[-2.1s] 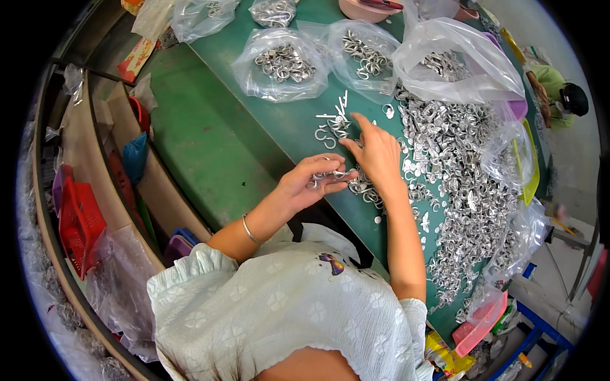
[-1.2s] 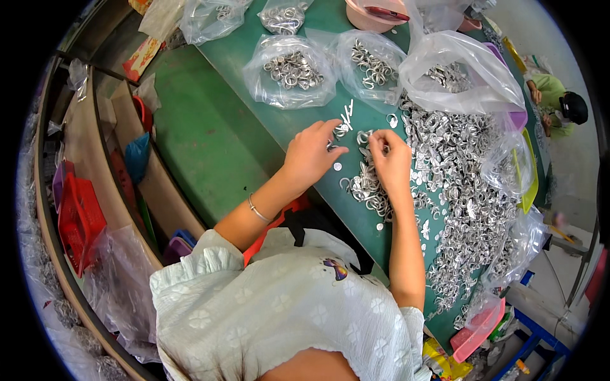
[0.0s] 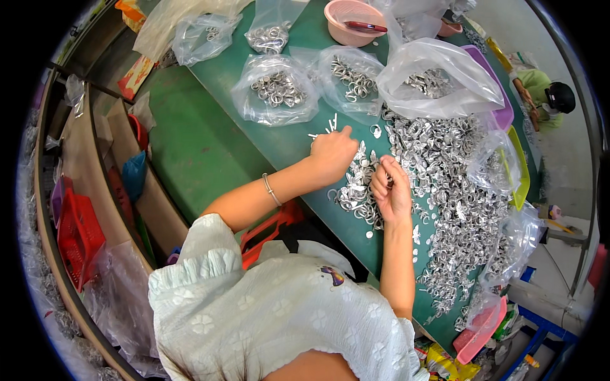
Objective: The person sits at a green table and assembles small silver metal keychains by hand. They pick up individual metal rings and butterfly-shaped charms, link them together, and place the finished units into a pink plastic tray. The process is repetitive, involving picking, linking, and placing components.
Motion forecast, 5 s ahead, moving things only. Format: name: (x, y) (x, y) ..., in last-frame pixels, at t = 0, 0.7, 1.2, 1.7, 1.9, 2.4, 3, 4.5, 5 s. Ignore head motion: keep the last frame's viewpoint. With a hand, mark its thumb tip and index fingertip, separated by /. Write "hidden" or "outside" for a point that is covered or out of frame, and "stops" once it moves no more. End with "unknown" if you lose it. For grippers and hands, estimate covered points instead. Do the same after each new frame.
interlocked silver rings: hidden hidden hidden (368, 210) (373, 214) (377, 222) (381, 223) (362, 211) hidden
left hand: (349, 155)/(351, 146) (345, 56)/(344, 53) (345, 209)/(354, 190) (362, 211)/(370, 207) (365, 215)/(370, 210) (368, 218)/(372, 213) (374, 214)/(377, 213) (327, 197)/(336, 193) (338, 204)/(341, 193)
right hand: (389, 161)/(384, 162) (421, 203)/(409, 207) (386, 192)/(387, 188) (373, 210)/(369, 207) (381, 211)/(376, 208) (383, 220)/(381, 215) (381, 221)/(375, 221) (355, 212)/(360, 205) (352, 208)/(358, 204)

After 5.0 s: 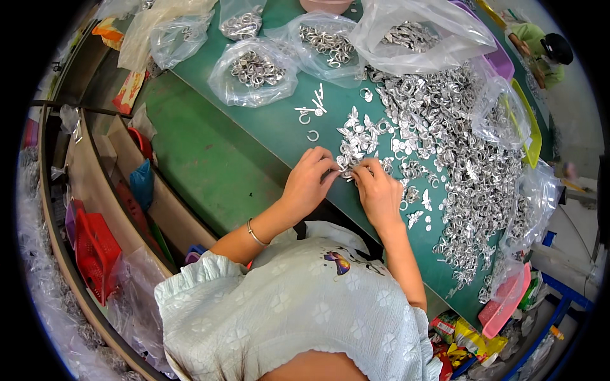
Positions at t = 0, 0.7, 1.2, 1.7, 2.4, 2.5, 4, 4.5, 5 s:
bunch of silver rings: hidden hidden (332, 201) (324, 198) (353, 179) (354, 176) (356, 186) (353, 168) (339, 194)
left hand: (336, 176)/(337, 164) (343, 170)/(347, 170) (341, 183)/(353, 188) (338, 184)/(349, 181) (374, 184)/(375, 162) (377, 179)/(376, 167) (374, 174)/(376, 176) (366, 152)/(371, 147) (356, 180)/(363, 183)
right hand: (352, 178)/(356, 173) (365, 178)/(365, 173) (361, 185)/(361, 178) (390, 159)/(391, 156) (394, 166)/(386, 179) (394, 167)/(385, 178) (392, 172)/(382, 176) (403, 172)/(395, 176) (385, 180)/(390, 173)

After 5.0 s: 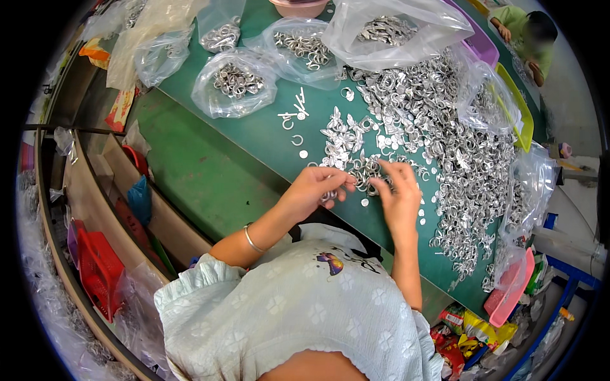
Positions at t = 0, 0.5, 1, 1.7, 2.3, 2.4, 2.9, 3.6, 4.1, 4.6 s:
bunch of silver rings: (329, 195) (335, 191) (341, 188) (340, 193) (349, 202) (352, 200) (339, 201) (339, 203) (352, 183) (347, 194)
left hand: (345, 180)/(352, 183) (351, 177)/(350, 171) (353, 172)/(363, 167) (349, 173)/(359, 171) (357, 182)/(370, 179) (357, 183)/(371, 181) (346, 182)/(355, 182) (349, 188)/(357, 186) (367, 198)/(367, 176) (363, 193)/(367, 187)
right hand: (374, 178)/(378, 170) (396, 178)/(398, 177) (403, 180)/(399, 178) (382, 196)/(390, 187) (381, 193)/(378, 192) (370, 199)/(371, 192) (387, 174)/(392, 175) (392, 171)/(391, 172) (386, 180)/(379, 183) (387, 184)/(384, 188)

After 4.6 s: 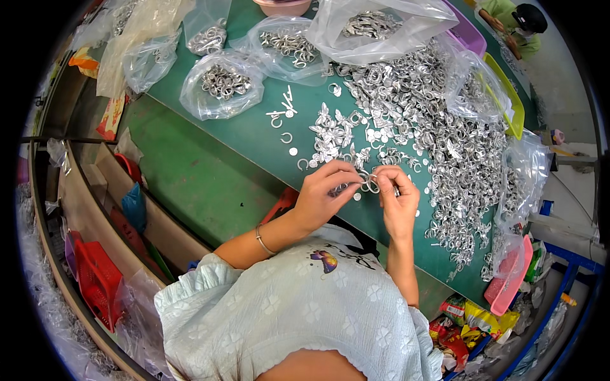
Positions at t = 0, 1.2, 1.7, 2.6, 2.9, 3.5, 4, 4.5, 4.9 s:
bunch of silver rings: (338, 189) (334, 197) (336, 206) (346, 199) (345, 193) (358, 204) (354, 206) stops
left hand: (355, 187)/(357, 181) (347, 176)/(358, 186) (349, 183)/(359, 192) (357, 182)/(361, 187) (362, 195)/(373, 182) (363, 190)/(372, 192) (360, 190)/(369, 192) (361, 190)/(372, 197) (364, 187)/(370, 202)
right hand: (378, 177)/(375, 180) (377, 186)/(376, 180) (375, 193)/(377, 190) (380, 196)/(377, 196) (382, 191)/(381, 197) (378, 197)/(377, 204) (374, 202)/(374, 204) (377, 203)/(375, 212) (383, 195)/(379, 212)

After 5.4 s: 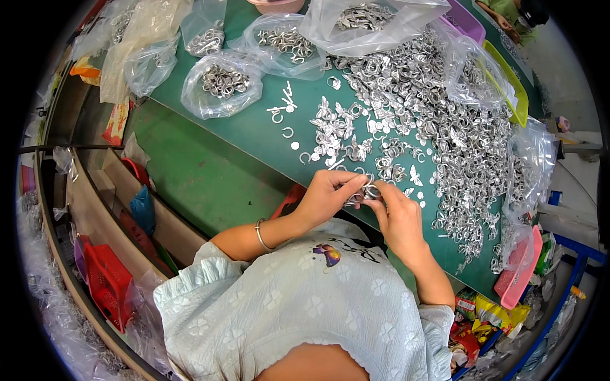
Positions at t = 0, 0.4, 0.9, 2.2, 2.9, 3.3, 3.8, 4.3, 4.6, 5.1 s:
bunch of silver rings: (357, 196) (349, 203) (353, 207) (336, 189) (337, 182) (300, 121) hidden hidden hidden hidden
left hand: (363, 178)/(369, 191) (363, 174)/(369, 197) (365, 181)/(370, 199) (329, 164)/(355, 165) (328, 159)/(350, 159) (291, 101)/(304, 91) (332, 110)/(330, 86) (354, 144)/(365, 135) (373, 171)/(386, 154) (388, 180)/(399, 160)
right hand: (369, 200)/(375, 186) (377, 193)/(379, 181) (366, 210)/(365, 199) (373, 172)/(378, 162) (381, 181)/(377, 180) (386, 185)/(373, 182) (395, 189)/(401, 181) (416, 172)/(421, 170) (381, 176)/(388, 164) (411, 187)/(404, 178)

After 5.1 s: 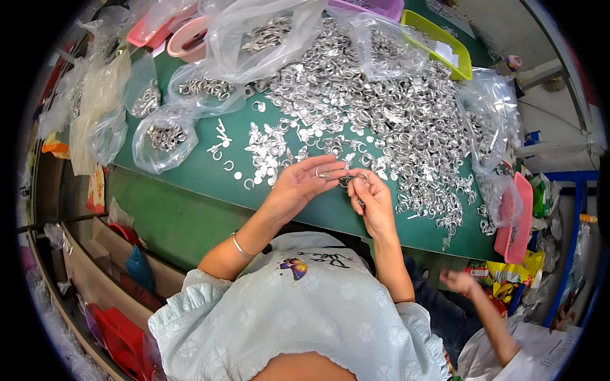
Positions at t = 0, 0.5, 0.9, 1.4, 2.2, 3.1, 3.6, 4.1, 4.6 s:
small cluster of linked silver rings: hidden hidden hidden (350, 167) (339, 174) (338, 175) stops
left hand: (326, 181)/(335, 157) (329, 181)/(340, 169) (320, 189)/(329, 184) (322, 186)/(328, 171) (328, 172)/(331, 168) (319, 170)/(332, 168) (323, 173)/(334, 172) (318, 172)/(331, 178) (317, 179)/(327, 174)
right hand: (356, 180)/(348, 173) (339, 189)/(342, 179) (354, 158)/(354, 153) (359, 164)/(356, 166) (346, 174)/(346, 175) (356, 164)/(343, 176) (352, 168)/(341, 176) stops

